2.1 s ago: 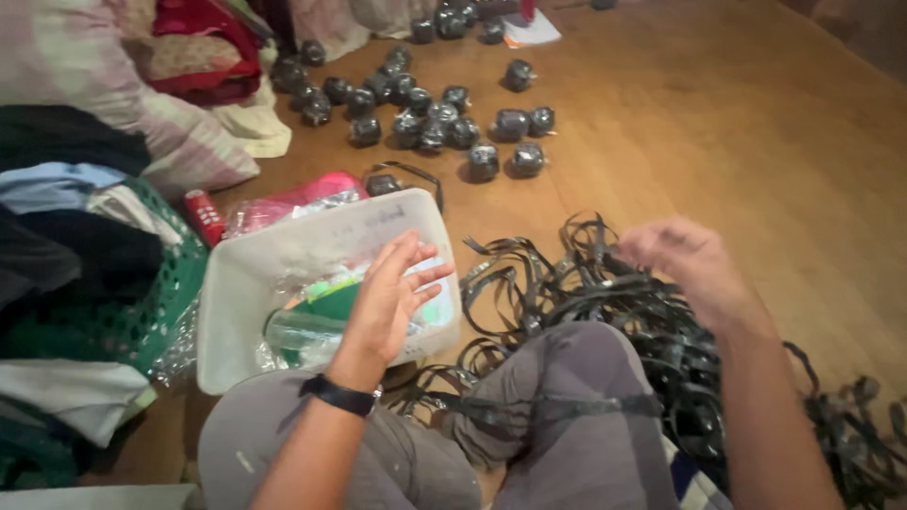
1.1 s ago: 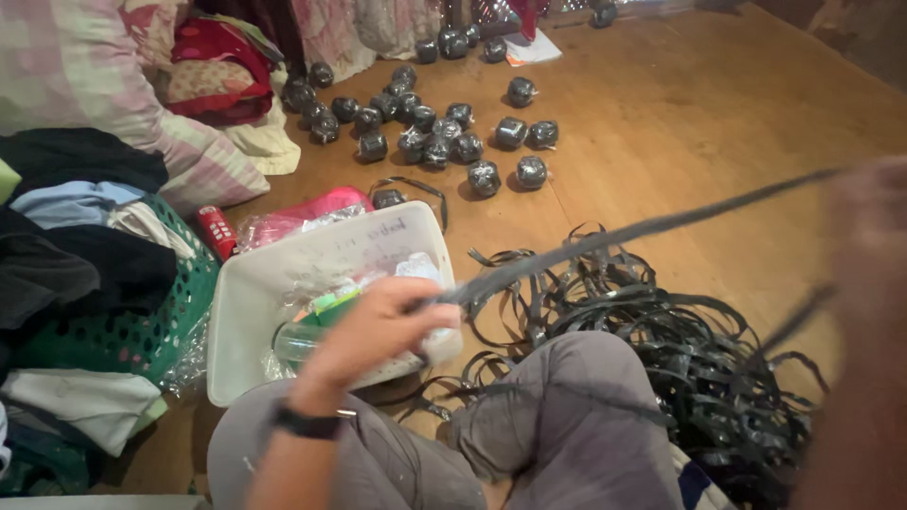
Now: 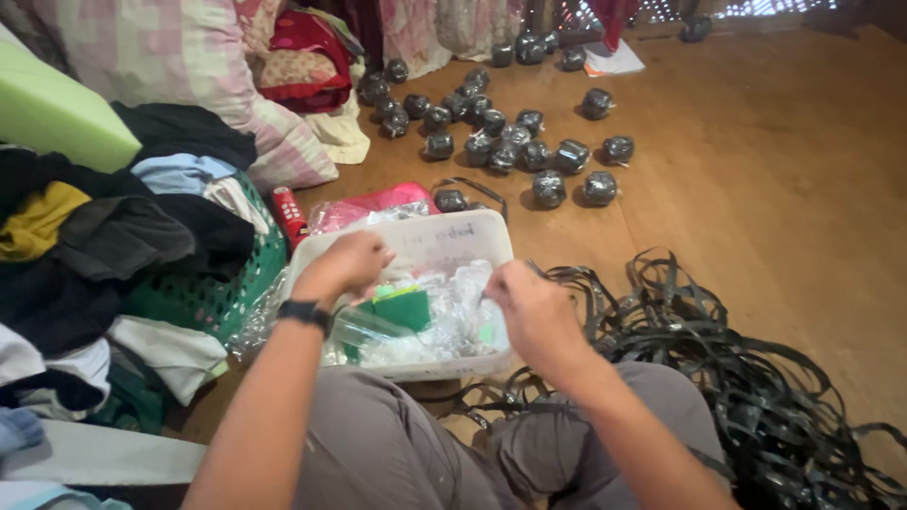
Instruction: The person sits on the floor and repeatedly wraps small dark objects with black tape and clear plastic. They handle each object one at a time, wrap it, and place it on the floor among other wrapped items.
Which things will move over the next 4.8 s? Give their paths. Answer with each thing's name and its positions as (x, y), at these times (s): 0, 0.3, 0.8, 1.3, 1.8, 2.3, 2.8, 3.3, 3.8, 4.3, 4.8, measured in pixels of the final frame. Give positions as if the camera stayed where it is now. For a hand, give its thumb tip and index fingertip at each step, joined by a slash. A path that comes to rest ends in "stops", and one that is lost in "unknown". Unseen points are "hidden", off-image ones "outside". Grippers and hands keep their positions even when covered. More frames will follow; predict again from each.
clear glass bottle: (371, 336) (371, 336) (407, 304) (375, 286) (405, 335) (456, 458) outside outside outside outside outside
black tape strip wound into a ball: (533, 269) (474, 335) (474, 300) (487, 285) (461, 244) (504, 333) (501, 366) (515, 362) (583, 410) (546, 325) (616, 494)
left hand: (393, 256)/(381, 272) (391, 310)/(382, 291) (412, 289)/(340, 268) (378, 252)/(385, 256) (436, 290)/(437, 270) (478, 329)/(489, 321) (495, 395)/(463, 313) (515, 408)/(483, 319) (552, 471)/(528, 359) (501, 375)/(465, 307) outside/(515, 424)
right hand: (490, 289)/(501, 286) (480, 315)/(484, 312) (489, 293)/(493, 291) (497, 298)/(491, 286) (503, 269)/(505, 268) (549, 335)/(550, 337) (626, 472)/(587, 462) outside (584, 495)/(584, 393) (591, 410)/(640, 399) (563, 439)/(586, 397)

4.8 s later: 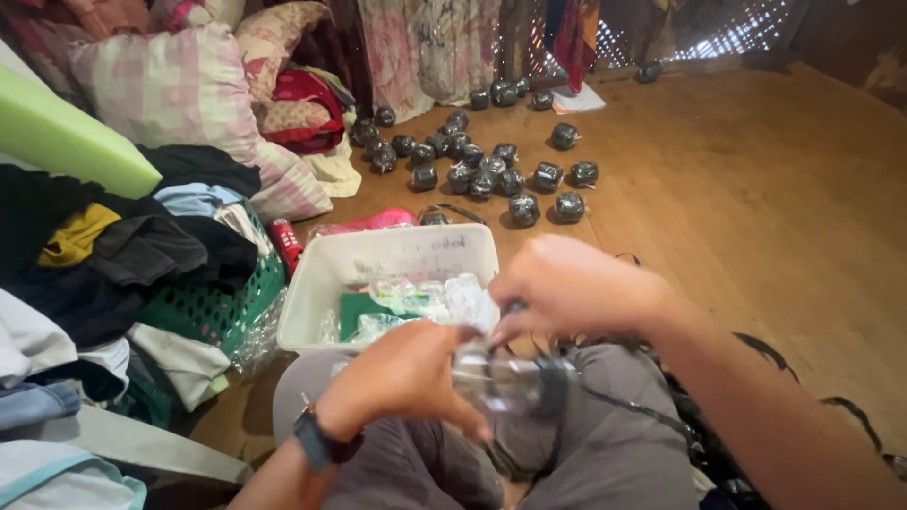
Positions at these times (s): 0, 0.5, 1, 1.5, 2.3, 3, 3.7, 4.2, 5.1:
clear glass bottle: (489, 380) (499, 387) (498, 383) (502, 356) (443, 319) (422, 302) (448, 316) (424, 313) (462, 385)
black tape strip wound into a ball: (546, 385) (541, 391) (545, 387) (555, 349) (480, 315) (465, 291) (494, 292) (472, 301) (514, 390)
left hand: (470, 435)/(472, 350) (478, 436)/(488, 352) (482, 435)/(491, 348) (490, 414)/(500, 342) (454, 362)/(439, 295) (447, 347)/(417, 268) (454, 350)/(467, 302) (451, 357)/(422, 283) (461, 441)/(464, 351)
right hand: (503, 344)/(520, 315) (522, 330)/(519, 328) (552, 324)/(543, 333) (523, 368)/(499, 353) (541, 371)/(549, 351) (558, 431)/(568, 412) (525, 411)/(547, 405) (540, 437)/(553, 423) (552, 337)/(547, 334)

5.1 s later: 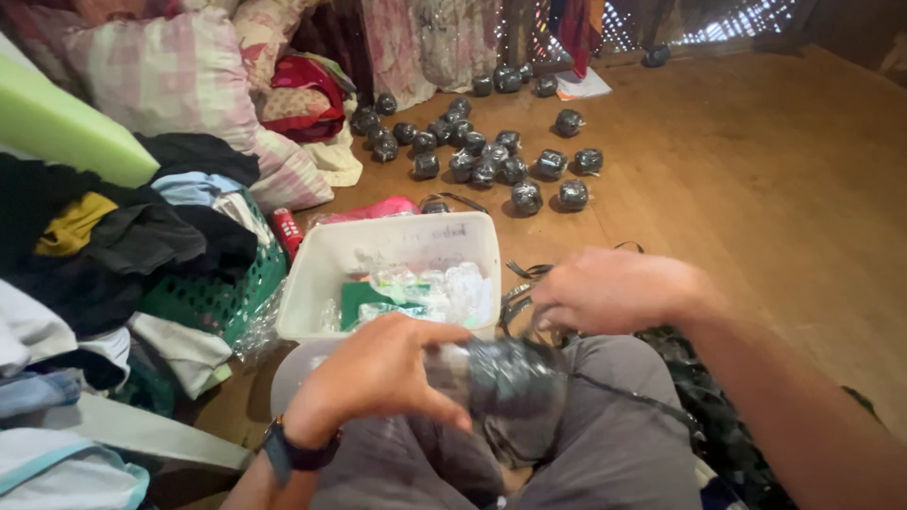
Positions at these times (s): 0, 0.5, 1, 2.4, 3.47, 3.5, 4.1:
clear glass bottle: (461, 371) (446, 363) (437, 332) (467, 389) (441, 287) (442, 287) (473, 328)
black tape strip wound into a ball: (513, 377) (513, 359) (473, 286) (474, 312) (401, 238) (402, 238) (413, 252)
left hand: (460, 427)/(463, 338) (456, 419)/(465, 323) (476, 347)/(426, 298) (473, 301)/(475, 270) (368, 228)/(388, 224) (372, 229)/(388, 225) (364, 239)/(400, 226)
right hand: (551, 323)/(546, 320) (549, 360)/(535, 357) (524, 296)/(529, 306) (495, 303)/(481, 286) (458, 330)/(473, 247) (454, 329)/(471, 245) (489, 322)/(457, 325)

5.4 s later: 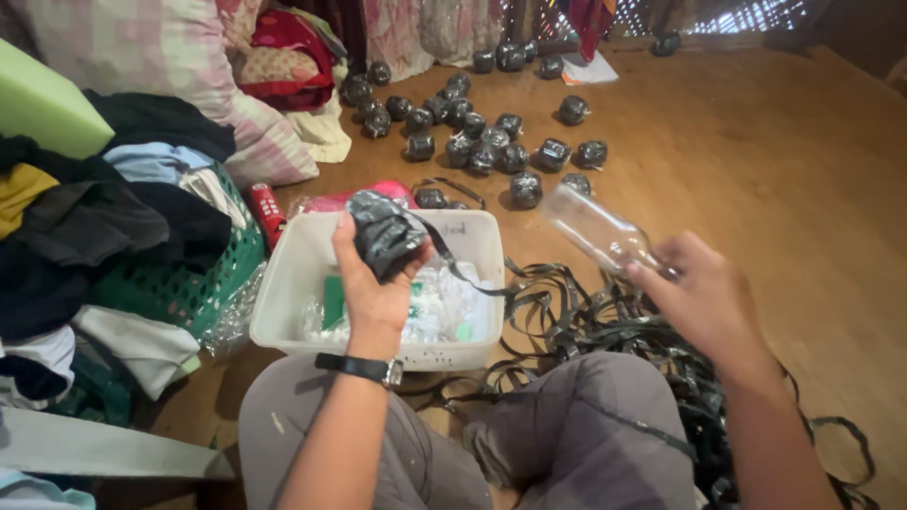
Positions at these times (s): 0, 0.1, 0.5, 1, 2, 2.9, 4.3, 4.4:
clear glass bottle: (602, 234) (586, 249) (550, 328) stops
black tape strip wound into a ball: (385, 234) (401, 239) (422, 262) (455, 263) (519, 356) (544, 392) (480, 307) (482, 309)
left hand: (340, 217)/(384, 212) (357, 223)/(392, 220) (383, 242)/(414, 238) (420, 247)/(448, 240) (470, 371)/(497, 280) (500, 381)/(539, 334) (457, 306)/(432, 247) (461, 295)/(428, 242)
right hand: (634, 273)/(658, 261) (609, 268)/(622, 255) (543, 309)/(552, 297) (538, 260)/(537, 197) (547, 427)/(548, 308) (550, 406)/(539, 380) (510, 452)/(507, 426) outside

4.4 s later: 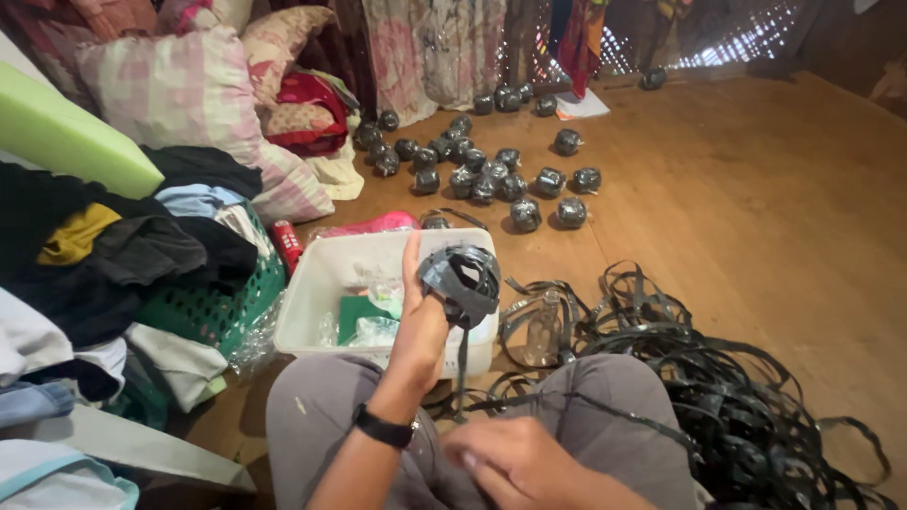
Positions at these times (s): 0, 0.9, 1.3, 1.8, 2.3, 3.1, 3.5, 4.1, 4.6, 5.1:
black tape strip wound into a ball: (461, 285) (519, 349) (465, 324) (470, 309) (504, 361) (464, 329) (476, 352) (460, 320) (446, 303) (445, 306)
left hand: (444, 276)/(418, 238) (498, 369)/(518, 291) (436, 315)/(454, 282) (445, 332)/(452, 261) (494, 374)/(508, 321) (456, 333)/(464, 308) (479, 371)/(469, 295) (455, 332)/(459, 271) (452, 312)/(449, 265) (453, 316)/(455, 276)
right hand: (470, 459)/(450, 450) (532, 285)/(513, 252) (581, 280)/(558, 266) (491, 418)/(467, 396) (516, 301)/(490, 314) (492, 354)/(478, 332) (489, 355)/(513, 338) (446, 396)/(453, 296) (430, 363)/(462, 264) (457, 338)/(468, 321)

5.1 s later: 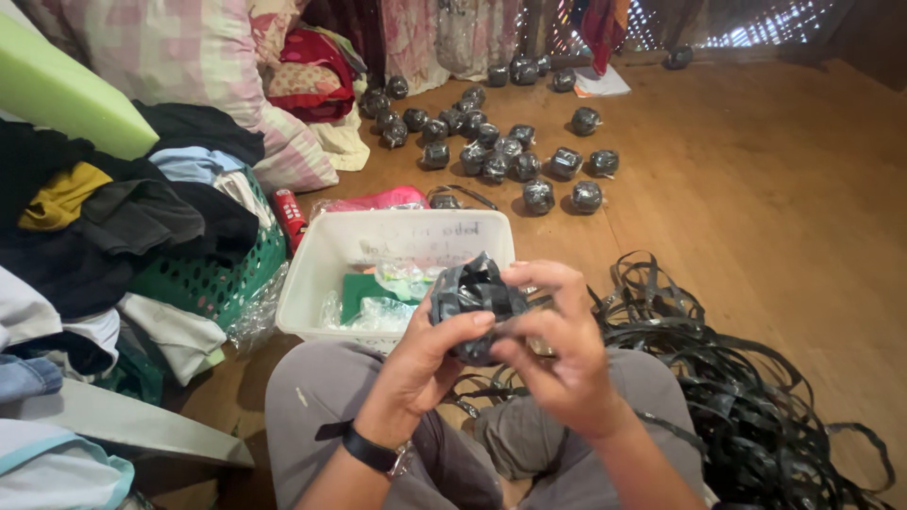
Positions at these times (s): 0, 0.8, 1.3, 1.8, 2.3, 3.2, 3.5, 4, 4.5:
black tape strip wound into a ball: (476, 307) (490, 327) (495, 335) (491, 329) (494, 259) (575, 252) (536, 258) (405, 337) (408, 341)
clear plastic wrapper: hidden hidden hidden hidden hidden (423, 258) (377, 316) (327, 399) (305, 393)
left hand: (484, 318)/(484, 270) (503, 345)/(492, 279) (503, 345)/(497, 287) (488, 328)/(496, 287) (457, 212)/(506, 230) (417, 275)/(409, 259) (384, 306)/(400, 274) (304, 417)/(319, 366) (296, 410)/(297, 391)
right hand: (493, 347)/(507, 329) (518, 343)/(511, 325) (519, 341)/(517, 305) (498, 399)/(501, 315) (500, 263)/(505, 231) (625, 244)/(589, 227) (590, 250)/(547, 228) (450, 320)/(413, 310) (452, 320)/(412, 308)

